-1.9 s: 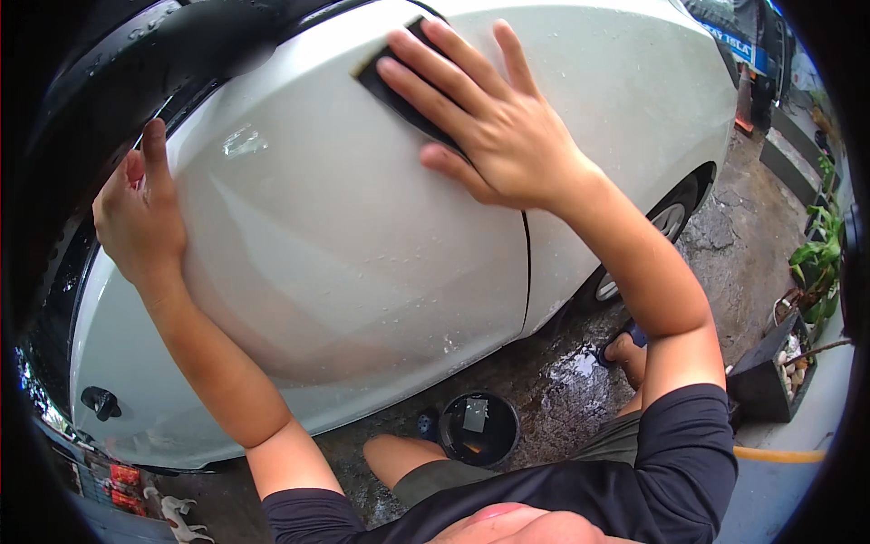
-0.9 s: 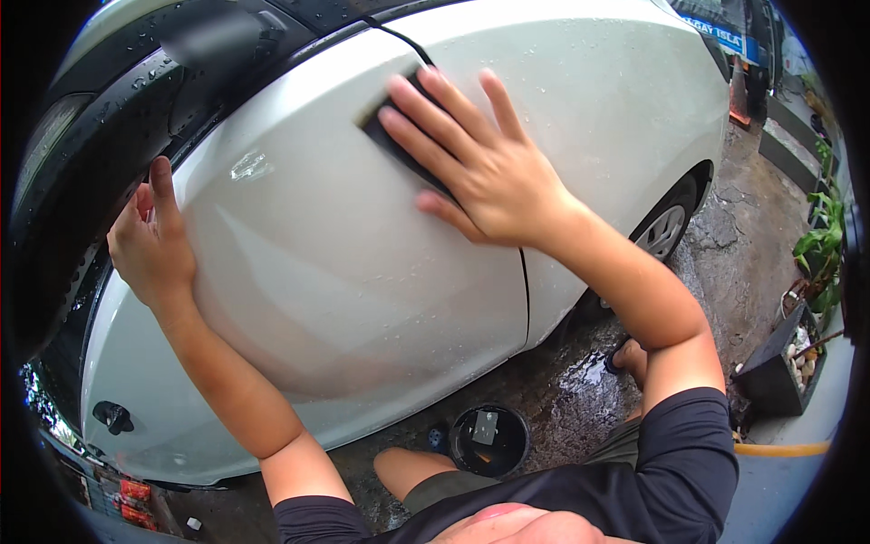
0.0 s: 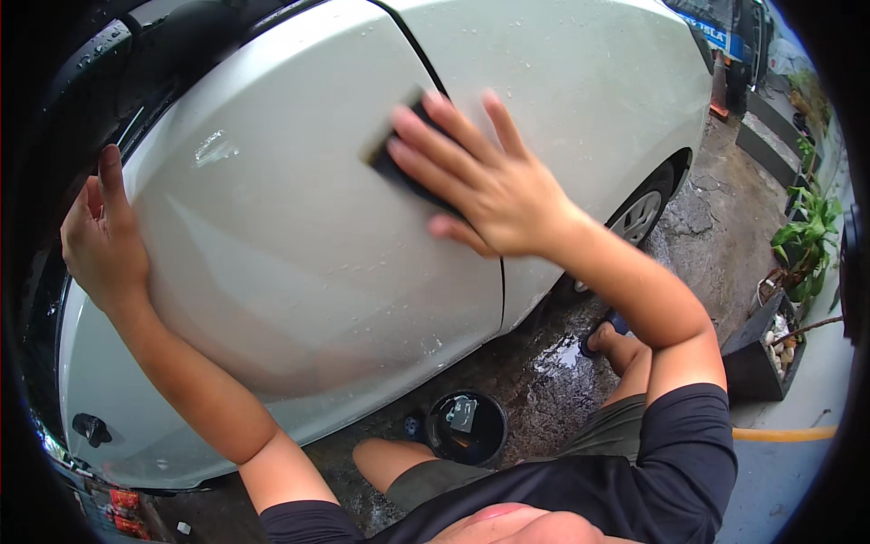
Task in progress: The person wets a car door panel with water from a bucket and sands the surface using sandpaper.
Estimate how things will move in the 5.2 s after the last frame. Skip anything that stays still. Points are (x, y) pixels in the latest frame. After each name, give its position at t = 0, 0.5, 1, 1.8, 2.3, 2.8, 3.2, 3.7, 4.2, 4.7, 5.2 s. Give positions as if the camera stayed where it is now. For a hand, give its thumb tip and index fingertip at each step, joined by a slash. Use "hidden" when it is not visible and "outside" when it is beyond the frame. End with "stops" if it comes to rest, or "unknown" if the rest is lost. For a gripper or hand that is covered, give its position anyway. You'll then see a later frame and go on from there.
black sandpaper pad: (415, 152) (439, 195) (468, 232) (413, 124) (394, 73) (400, 101) (472, 239) (478, 264) (528, 268) (451, 236) (469, 242)
left hand: (118, 153)/(92, 181) (119, 149)/(89, 180) (121, 149)/(90, 177) (115, 149)/(83, 177) (114, 152)/(83, 177) (117, 152)/(84, 175) (176, 160)/(147, 191) (404, 135)/(371, 29) (450, 257)/(473, 192) (233, 179)/(171, 123) (236, 177)/(176, 122)
right hand: (451, 253)/(421, 187) (443, 247)/(410, 173) (469, 273)/(435, 211) (441, 194)/(409, 111) (424, 147)/(397, 50) (435, 169)/(403, 78) (477, 270)/(456, 209) (481, 312)/(474, 246) (518, 326)/(535, 261) (471, 285)/(455, 222) (468, 281)/(460, 215)

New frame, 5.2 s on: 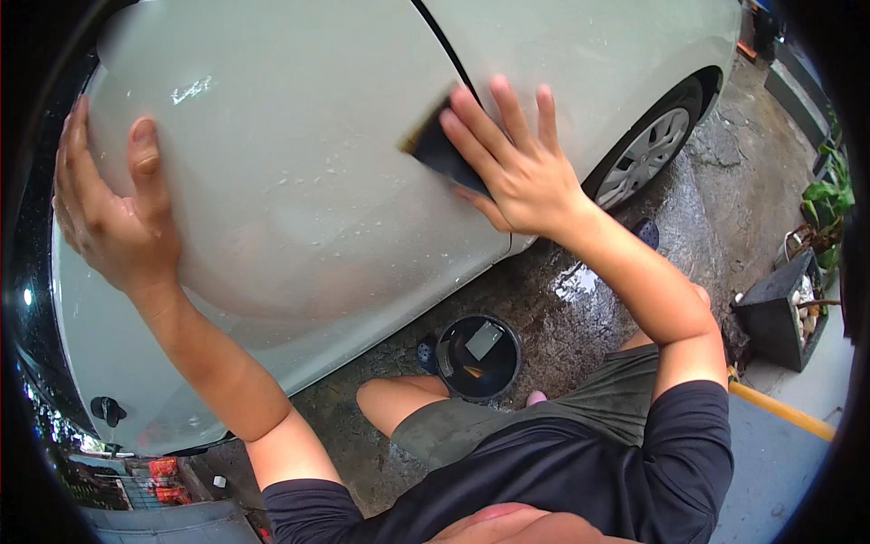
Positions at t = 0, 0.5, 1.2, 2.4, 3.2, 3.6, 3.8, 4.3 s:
black sandpaper pad: (451, 146) (467, 159) (449, 148) (297, 21) (523, 325) (496, 267) (419, 101) (201, 52)
left hand: (144, 124)/(89, 98) (148, 122)/(94, 105) (151, 120)/(98, 103) (148, 121)/(91, 102) (446, 168)/(462, 86) (405, 37)/outside (401, 124)/(329, 15) (178, 301)/(118, 308)
right hand: (457, 192)/(435, 112) (458, 191)/(452, 114) (440, 190)/(424, 111) (352, 75)/outside (533, 334)/(517, 302) (512, 295)/(493, 257) (441, 169)/(422, 64) (190, 102)/(175, 9)

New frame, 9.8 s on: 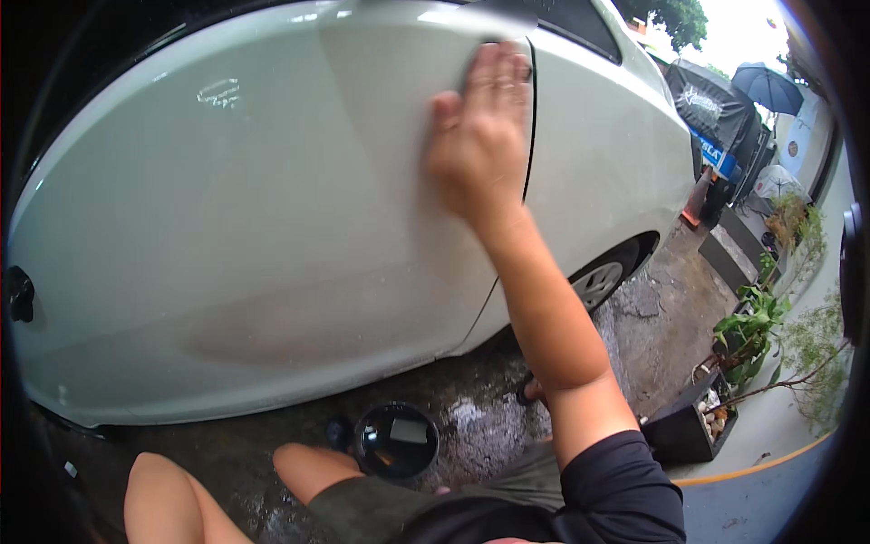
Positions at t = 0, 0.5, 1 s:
black sandpaper pad: (495, 68) (453, 122) (393, 242)
right hand: (419, 125)/(474, 64) (409, 189)/(451, 129) (371, 249)/(406, 186)

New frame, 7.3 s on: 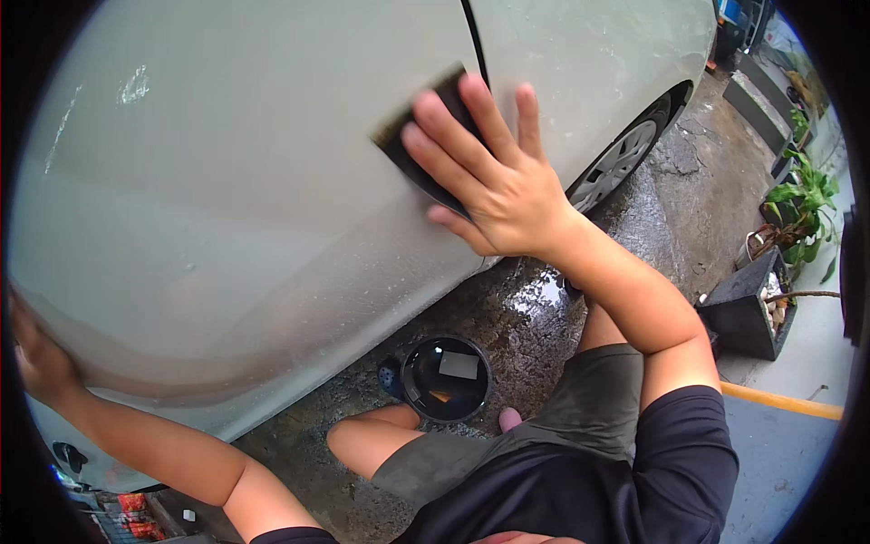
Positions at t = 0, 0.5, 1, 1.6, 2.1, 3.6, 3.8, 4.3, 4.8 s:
black sandpaper pad: (435, 139) (443, 178) (399, 204) (367, 232) (421, 372) (368, 91) (443, 153) (430, 182) (309, 215)
right hand: (435, 217)/(406, 142) (411, 254)/(415, 166) (382, 270)/(386, 182) (370, 277)/(407, 179) (437, 400)/(413, 354) (378, 175)/(368, 57) (414, 215)/(419, 111) (428, 239)/(382, 188) (378, 248)/(295, 242)

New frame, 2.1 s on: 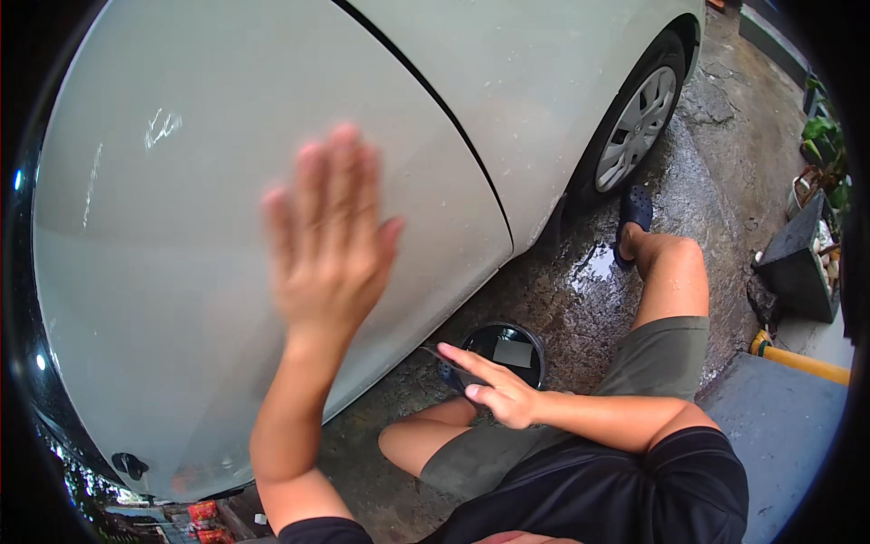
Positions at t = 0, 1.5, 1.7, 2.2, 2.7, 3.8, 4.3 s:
black sandpaper pad: (453, 364) (313, 113) (408, 148) (410, 178) (308, 231) (460, 119) (338, 163)
left hand: (381, 216)/(344, 145) (265, 363)/(198, 377) (268, 362)/(198, 376) (273, 357)/(201, 371) (264, 378)/(208, 398) (261, 385)/(208, 404) unknown
right hand: (471, 392)/(443, 347) (348, 185)/(300, 83) (399, 214)/(373, 113) (425, 234)/(362, 194) (380, 249)/(296, 258) (485, 166)/(405, 151) (406, 204)/(325, 189)

